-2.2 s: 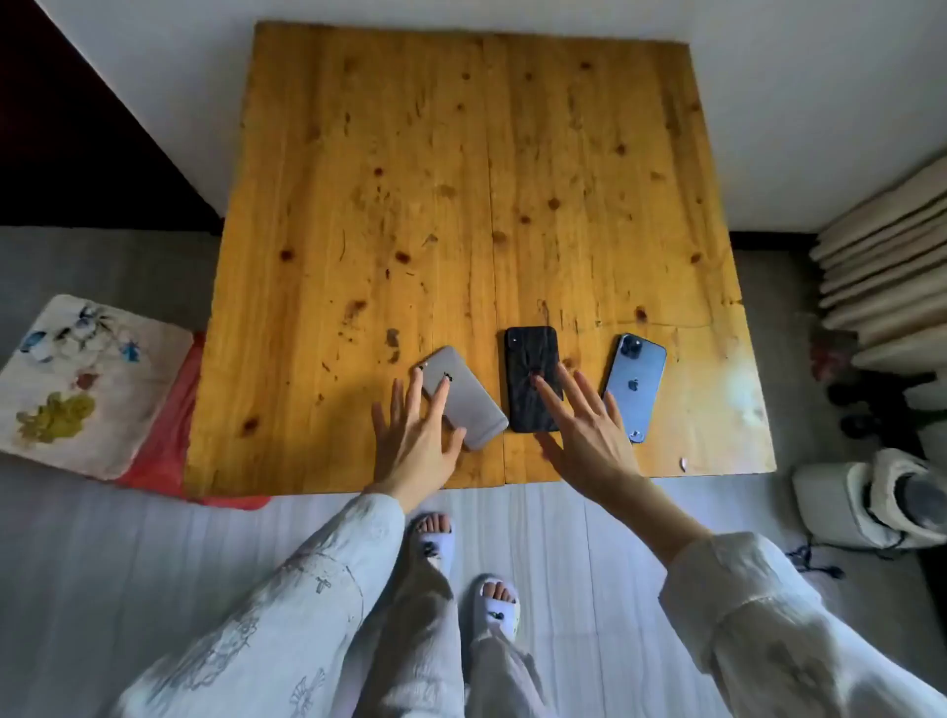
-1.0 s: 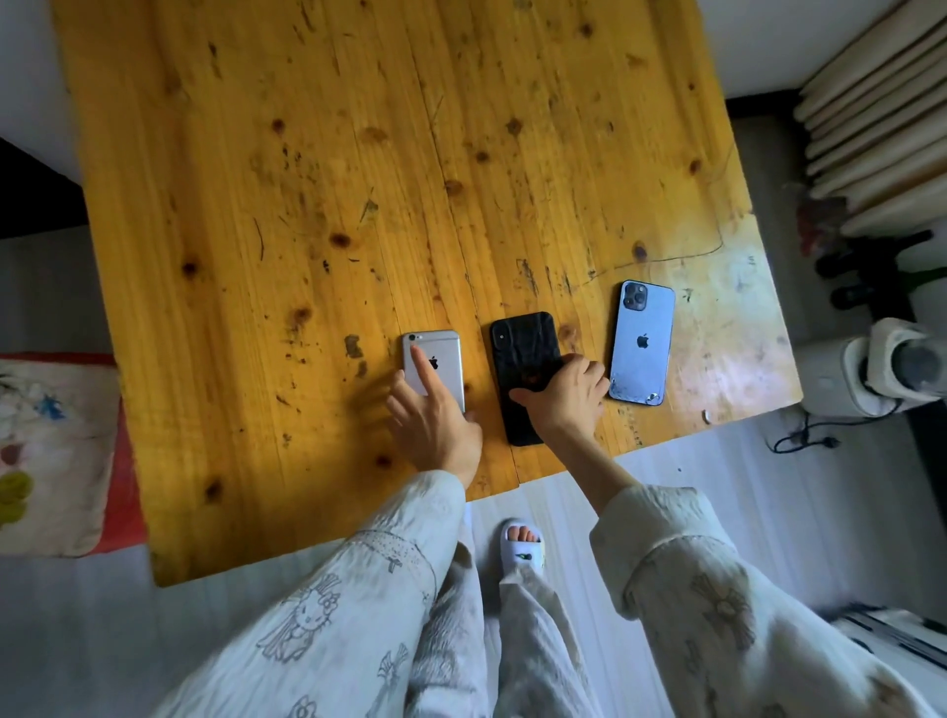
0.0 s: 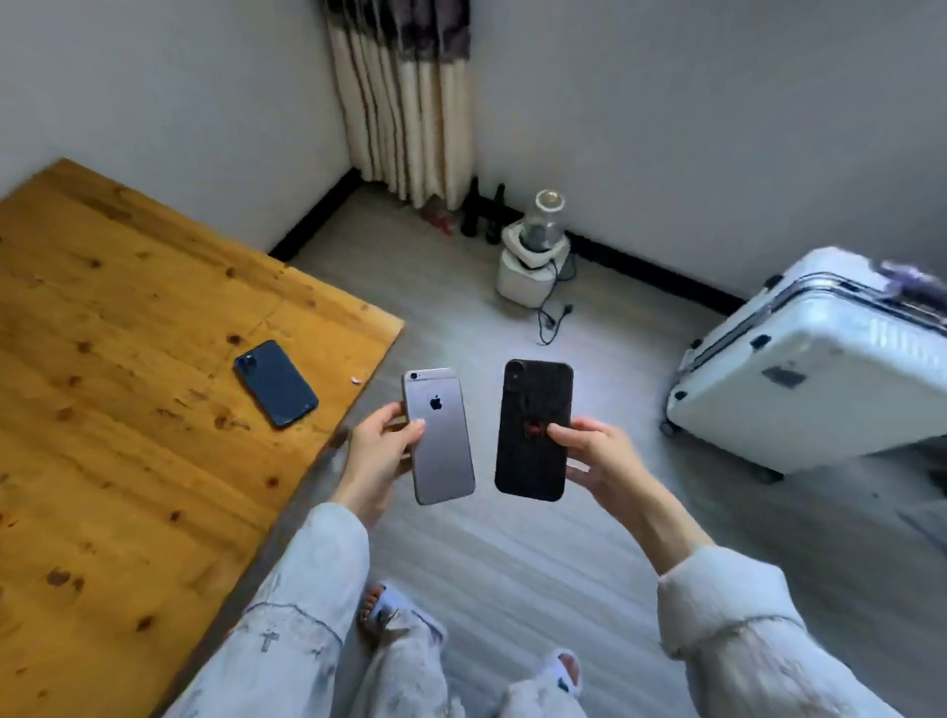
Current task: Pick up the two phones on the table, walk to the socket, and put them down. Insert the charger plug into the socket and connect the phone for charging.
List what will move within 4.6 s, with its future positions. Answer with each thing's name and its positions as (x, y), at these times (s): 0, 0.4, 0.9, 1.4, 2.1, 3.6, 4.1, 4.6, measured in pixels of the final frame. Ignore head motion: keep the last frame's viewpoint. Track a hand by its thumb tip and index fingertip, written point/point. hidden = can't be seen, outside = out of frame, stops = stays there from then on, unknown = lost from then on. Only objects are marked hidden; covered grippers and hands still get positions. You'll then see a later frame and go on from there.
silver iPhone: (438, 435) outside outside outside outside outside stops
phone in black spider case: (534, 429) outside outside outside outside outside outside outside
left hand: (422, 421)/(423, 403) outside outside outside outside outside outside outside
right hand: (545, 432)/(541, 425) outside outside outside unknown

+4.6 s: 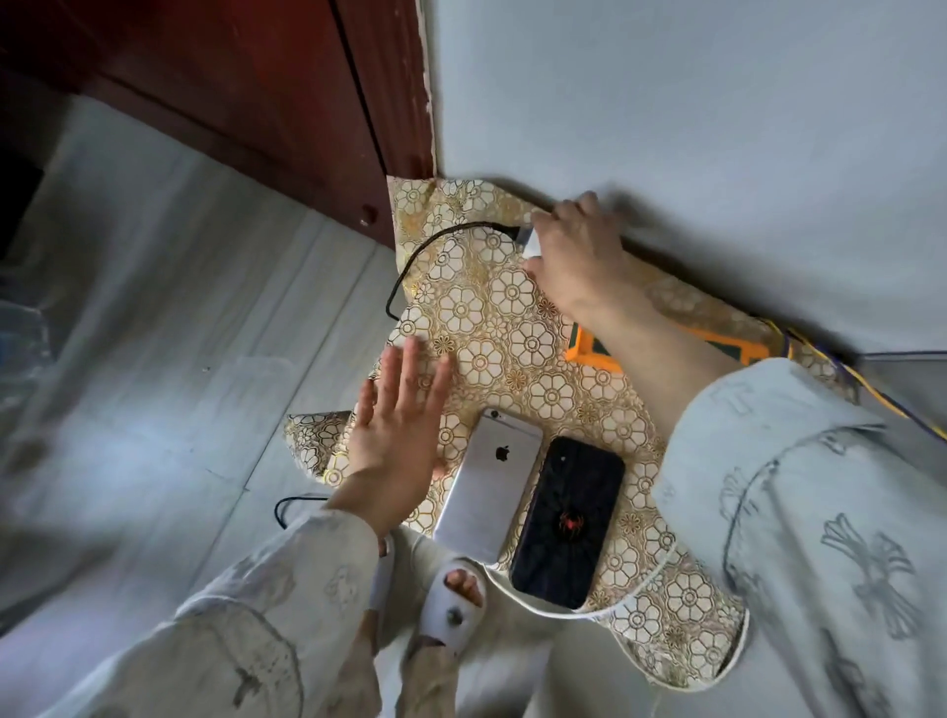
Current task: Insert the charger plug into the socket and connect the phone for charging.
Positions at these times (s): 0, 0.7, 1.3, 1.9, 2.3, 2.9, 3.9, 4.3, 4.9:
small white charger plug: (533, 243) (649, 324) (635, 334) stops
black braided multi-head charging cable: (402, 274) (458, 260) (446, 283) (444, 292) (448, 292) (452, 292) (441, 290) (408, 295) (350, 368)
left hand: (433, 457)/(439, 346) (442, 461)/(441, 346) (442, 460)/(441, 345) (442, 461)/(441, 346) (441, 457)/(441, 345) (444, 464)/(442, 347) (438, 457)/(436, 344) (441, 459)/(429, 360) (321, 429)/(321, 358)
right hand: (531, 255)/(542, 209) (641, 335)/(639, 301) (637, 359)/(635, 302) (629, 359)/(624, 313) (627, 356)/(624, 314) (626, 324)/(642, 315) (617, 323)/(624, 365) (469, 315)/(477, 322) (411, 341)/(374, 349)

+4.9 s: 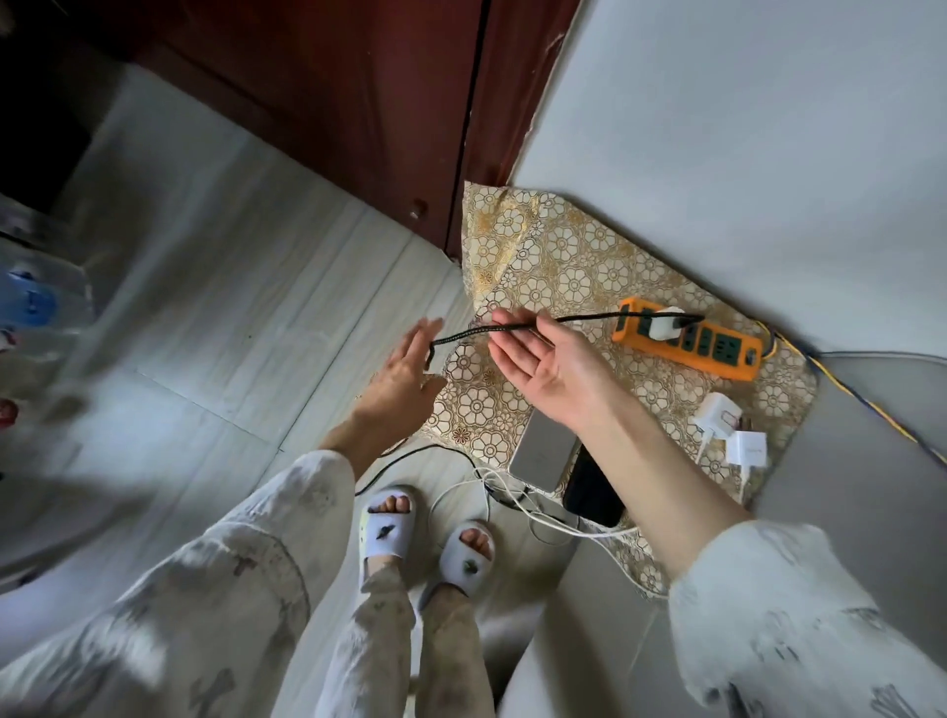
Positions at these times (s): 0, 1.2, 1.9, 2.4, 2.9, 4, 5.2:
black braided multi-head charging cable: (488, 329) outside hidden hidden hidden hidden hidden
left hand: (442, 377)/(439, 323) (665, 580)/(763, 418) unknown
right hand: (534, 312)/(517, 314) outside unknown

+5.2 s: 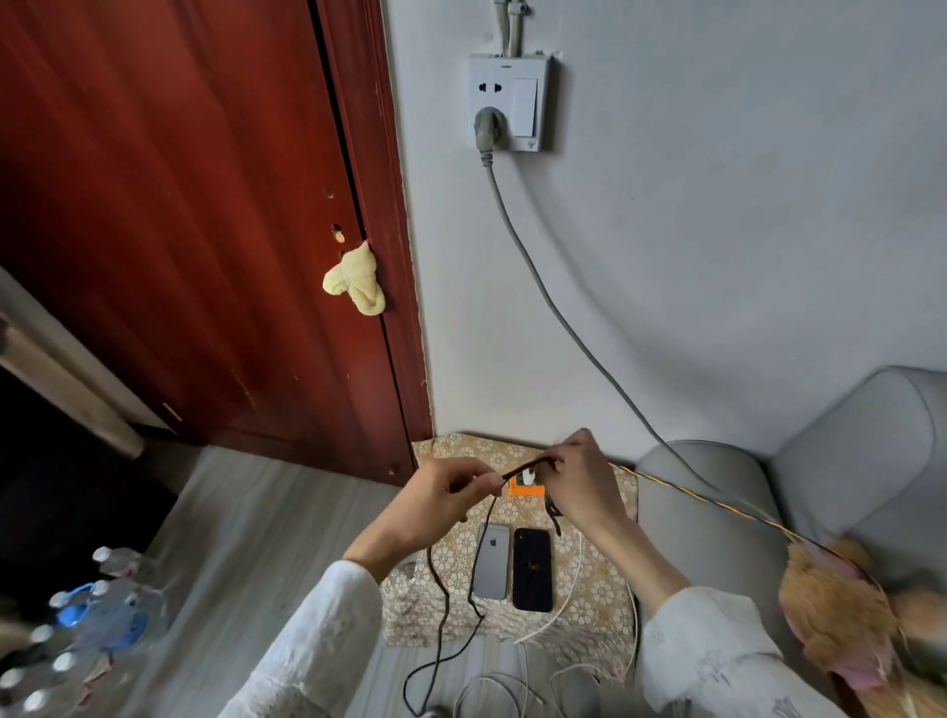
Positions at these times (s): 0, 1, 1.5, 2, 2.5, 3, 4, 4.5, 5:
black braided multi-head charging cable: (496, 483) (524, 499) (480, 504) (472, 525) (422, 585) (458, 611) (395, 536) (349, 571) (368, 592)
left hand: (503, 474)/(508, 493) (483, 439)/(472, 422) (485, 440)/(497, 445) (468, 433)/(478, 424) (443, 471)/(461, 492) (420, 582)/(429, 593) (363, 557)/(362, 552) (397, 569)/(397, 571) (402, 577)/(407, 582)
right hand: (540, 456)/(538, 458) (510, 476)/(501, 469) (529, 439)/(519, 440) (507, 421)/(497, 426) (505, 481)/(498, 483) (495, 565)/(493, 569) (442, 503)/(433, 509) (479, 537)/(487, 535) (465, 564)/(508, 554)

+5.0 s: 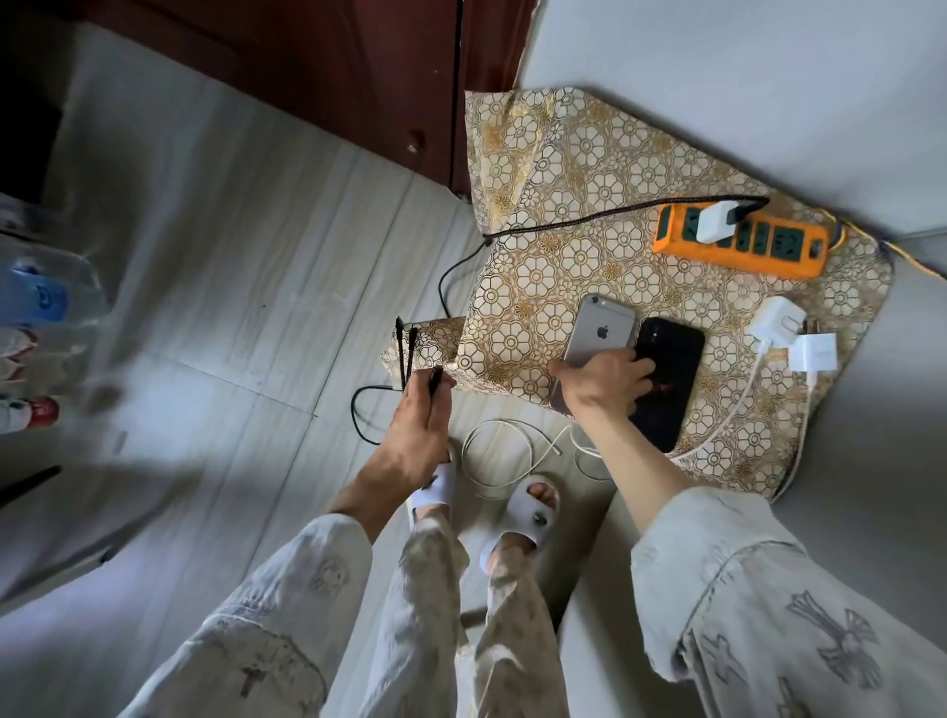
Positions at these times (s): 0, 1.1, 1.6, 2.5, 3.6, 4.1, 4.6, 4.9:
silver iPhone: (593, 354) (563, 368) (568, 363) (557, 334) (563, 303) stops
black braided multi-head charging cable: (377, 389) (390, 400) (388, 400) (471, 445) (438, 408) stops
white charger plug with orange marking: (777, 321) (777, 321) (777, 321) (777, 321) (777, 321) (774, 315) (830, 262) (790, 231)
white charging cable: (584, 450) (584, 450) (584, 450) (584, 450) (584, 450) (584, 450) (690, 466) (694, 465)
left hand: (444, 382)/(449, 387) (496, 404)/(511, 390) (501, 404)/(511, 388) (476, 397)/(475, 355) (532, 387)/(541, 326) (608, 394)/(615, 303) stops
right hand: (548, 360)/(623, 357) (546, 341)/(547, 363) (545, 343)/(550, 361) (501, 326)/(539, 346) (683, 357)/(696, 355) (743, 318)/(778, 326) (832, 280)/(848, 255) (803, 244)/(817, 194)

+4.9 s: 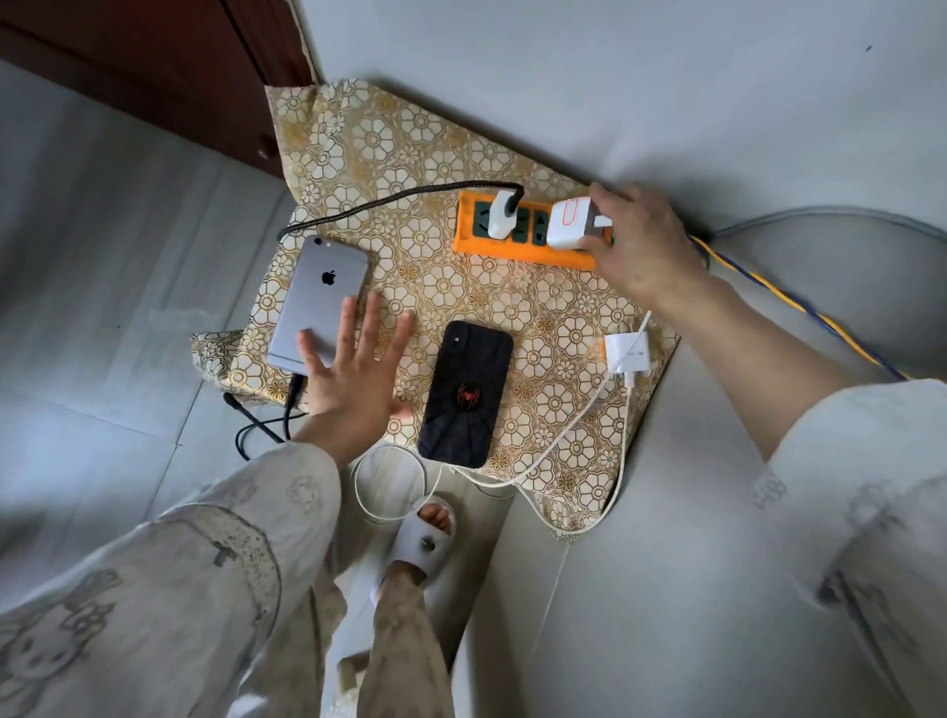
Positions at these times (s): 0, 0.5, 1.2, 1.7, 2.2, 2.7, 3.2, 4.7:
white charger plug with orange marking: (573, 222) (553, 217) (543, 217) (551, 218) (551, 218) (551, 218) (551, 218) hidden
white charging cable: (518, 478) (499, 469) (507, 442) (551, 445) (524, 493) (399, 541) outside hidden
left hand: (414, 406)/(404, 303) (414, 404)/(402, 301) (412, 403)/(399, 301) (411, 398)/(400, 302) (396, 512)/(416, 455) (396, 560)/(423, 619) unknown
right hand: (583, 235)/(595, 183) (566, 219)/(572, 184) (541, 233)/(556, 187) (550, 354)/(557, 351) (518, 465)/(498, 479) (579, 534)/(526, 512) (453, 677)/(500, 609) unknown

